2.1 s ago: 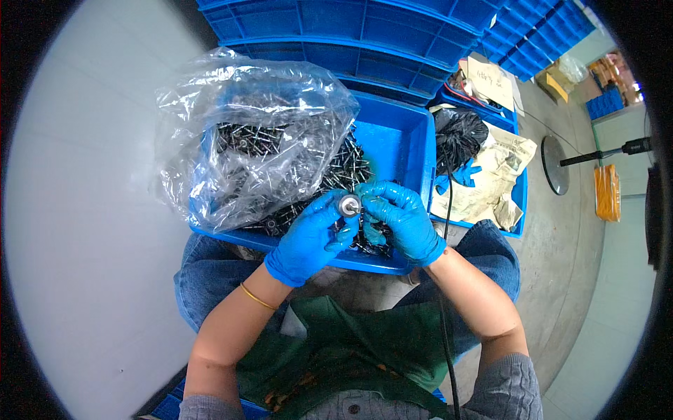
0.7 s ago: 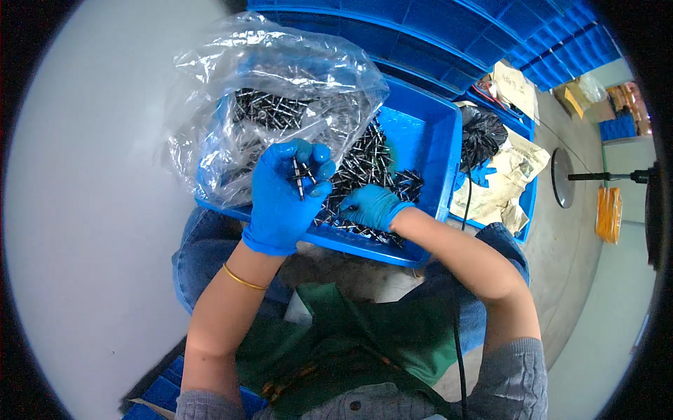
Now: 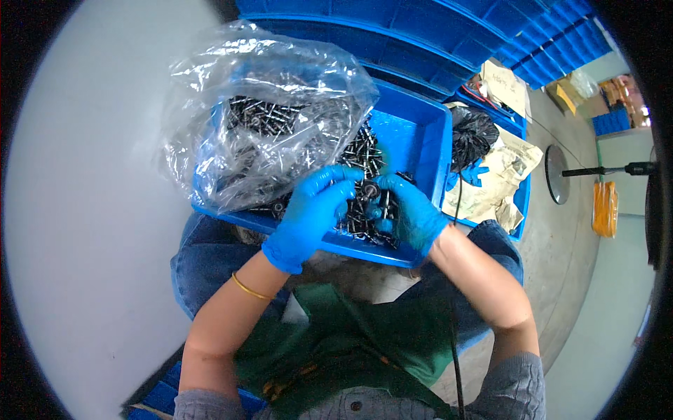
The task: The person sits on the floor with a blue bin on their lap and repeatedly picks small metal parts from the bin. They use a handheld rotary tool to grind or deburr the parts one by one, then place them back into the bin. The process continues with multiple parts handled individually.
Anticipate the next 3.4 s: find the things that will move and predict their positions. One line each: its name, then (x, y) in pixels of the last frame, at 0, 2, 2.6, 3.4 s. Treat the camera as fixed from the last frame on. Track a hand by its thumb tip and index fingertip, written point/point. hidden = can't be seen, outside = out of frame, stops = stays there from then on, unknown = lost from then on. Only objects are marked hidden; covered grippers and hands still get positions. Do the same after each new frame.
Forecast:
bunch of small metal shafts: hidden (352, 218) (312, 175) (323, 177)
left hand: (349, 188)/(359, 178) (370, 221)/(382, 187) (328, 177)/(332, 146) (336, 183)/(349, 151)
right hand: (379, 180)/(371, 189) (379, 206)/(371, 181) (335, 221)/(333, 217) (331, 218)/(333, 214)

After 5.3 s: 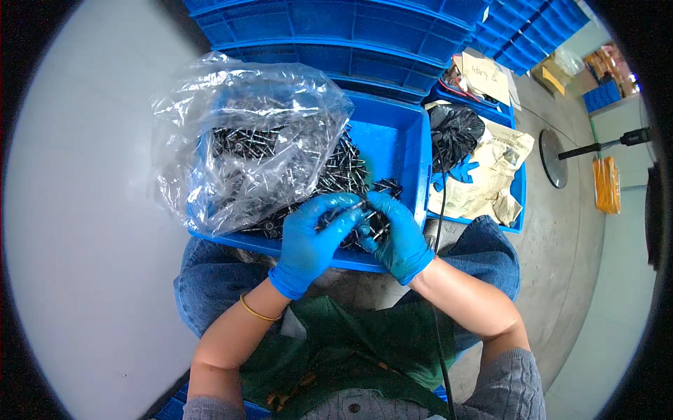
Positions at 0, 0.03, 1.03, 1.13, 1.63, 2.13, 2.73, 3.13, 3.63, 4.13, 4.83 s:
bunch of small metal shafts: (326, 219) (325, 217) (330, 228) (330, 228) (331, 229) (290, 212) (266, 199) (255, 182) (270, 192) (293, 202) (327, 216)
flanged metal shaft: (359, 205) (359, 202) (343, 208) (344, 207) hidden hidden hidden hidden hidden hidden hidden
left hand: (355, 215)/(354, 202) (352, 213)/(352, 201) (339, 206)/(356, 208) (339, 206)/(356, 209) (342, 223)/(349, 202) (297, 190)/(305, 186) (267, 179)/(276, 169) (254, 155)/(272, 141) (282, 183)/(288, 157) (346, 204)/(356, 193) (354, 208)/(353, 189)
right hand: (375, 194)/(368, 200) (375, 195)/(368, 199) (357, 209)/(347, 197) (362, 199)/(348, 192) (370, 196)/(349, 187) (491, 257)/(485, 258) (501, 258)/(491, 262) (390, 200)/(376, 191) (327, 221)/(328, 220) (364, 195)/(347, 196) (361, 196)/(358, 206)

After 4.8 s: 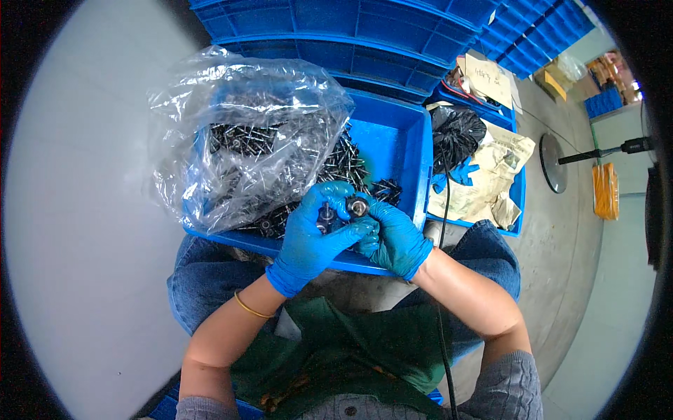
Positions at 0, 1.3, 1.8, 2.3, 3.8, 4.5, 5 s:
bunch of small metal shafts: (325, 216) (331, 233) (331, 236) (327, 236) (325, 230) (297, 206) (305, 216)
flanged metal shaft: (357, 207) (347, 210) (349, 218) (345, 215) (339, 210) hidden hidden
left hand: (353, 209)/(352, 190) (351, 235)/(357, 218) (349, 244)/(360, 223) (349, 242)/(355, 229) (340, 212)/(346, 216) (310, 199)/(316, 178) (318, 204)/(324, 186)
right hand: (360, 197)/(357, 207) (360, 201)/(349, 199) (361, 208)/(348, 206) (363, 200)/(345, 201) (361, 197)/(352, 194) (335, 228)/(335, 229) (342, 212)/(341, 218)

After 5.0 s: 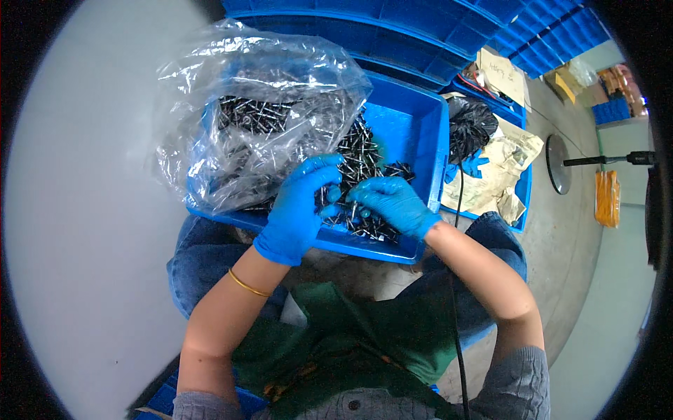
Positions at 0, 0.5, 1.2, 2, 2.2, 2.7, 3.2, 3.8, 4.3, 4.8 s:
bunch of small metal shafts: (322, 197) (340, 198) (333, 191) (333, 196) (328, 194) (336, 195) (345, 196) (343, 199) (342, 199) (323, 185)
flanged metal shaft: (353, 208) (381, 197) (374, 184) hidden hidden hidden hidden hidden hidden hidden
flanged metal shaft: hidden hidden hidden hidden hidden (362, 192) (381, 187) (380, 190) (360, 195) hidden
left hand: (336, 186)/(343, 167) (365, 199)/(375, 191) (358, 189)/(361, 187) (346, 217)/(360, 167) (340, 209)/(348, 160) (344, 182)/(350, 168) (372, 203)/(375, 182) (371, 210)/(372, 180) (373, 203)/(369, 182) (327, 168)/(339, 158)
right hand: (357, 196)/(355, 201) (385, 186)/(372, 193) (393, 185)/(380, 189) (392, 161)/(379, 160) (367, 212)/(370, 207) (371, 179)/(368, 192) (382, 172)/(372, 181) (380, 179)/(359, 179) (371, 183)/(356, 185) (361, 223)/(361, 221)

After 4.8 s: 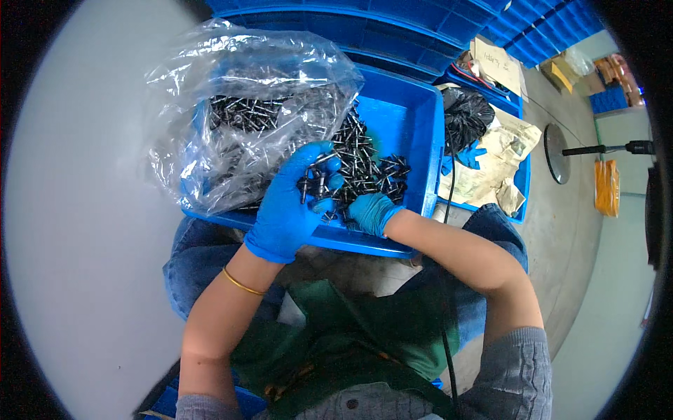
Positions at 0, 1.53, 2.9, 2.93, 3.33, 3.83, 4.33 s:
bunch of small metal shafts: (314, 182) (340, 193) (338, 210) stops
flanged metal shaft: hidden (375, 183) (355, 189) (356, 191) (359, 191) (351, 192) (356, 186)
left hand: (317, 164)/(330, 153) (370, 202)/(370, 172) (359, 225)/(370, 191) (360, 226)/(372, 194) (360, 229)/(370, 199) (357, 231)/(365, 196) (358, 225)/(368, 185)
right hand: (358, 219)/(358, 217) (380, 180)/(381, 194) (365, 187)/(354, 181) (366, 186)/(355, 181) (373, 175)/(358, 180) (369, 186)/(354, 180) (367, 192)/(352, 176)

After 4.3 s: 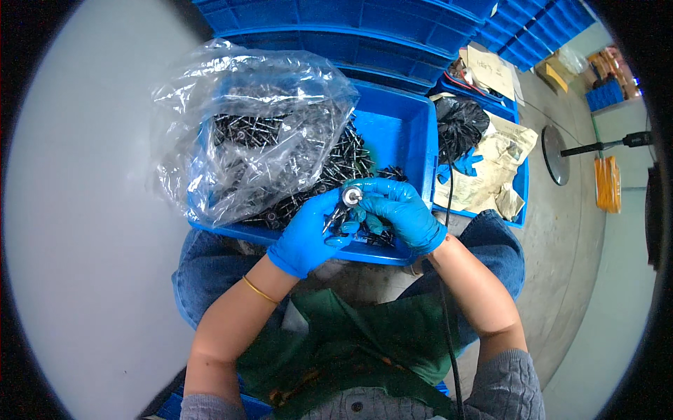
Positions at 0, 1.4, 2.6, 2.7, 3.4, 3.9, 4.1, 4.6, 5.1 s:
bunch of small metal shafts: (336, 218) (313, 195) (340, 224) (340, 224) (339, 218) (334, 205) (336, 210) (342, 222) (326, 202)
flanged metal shaft: hidden hidden (362, 191) (361, 191) (361, 191) (361, 192) (357, 189) (343, 198) hidden
left hand: (355, 234)/(363, 195) (313, 172)/(331, 175) (352, 197)/(357, 199) (350, 196)/(355, 199) (343, 190)/(349, 198) (352, 196)/(357, 199) (351, 192)/(355, 194) (354, 212)/(359, 192) (321, 184)/(330, 187)
right hand: (362, 202)/(348, 188) (357, 229)/(350, 226) (369, 187)/(356, 180) (369, 188)/(356, 181) (368, 212)/(356, 180) (362, 208)/(352, 180) (359, 208)/(358, 178) (360, 208)/(355, 188) (370, 191)/(365, 188)

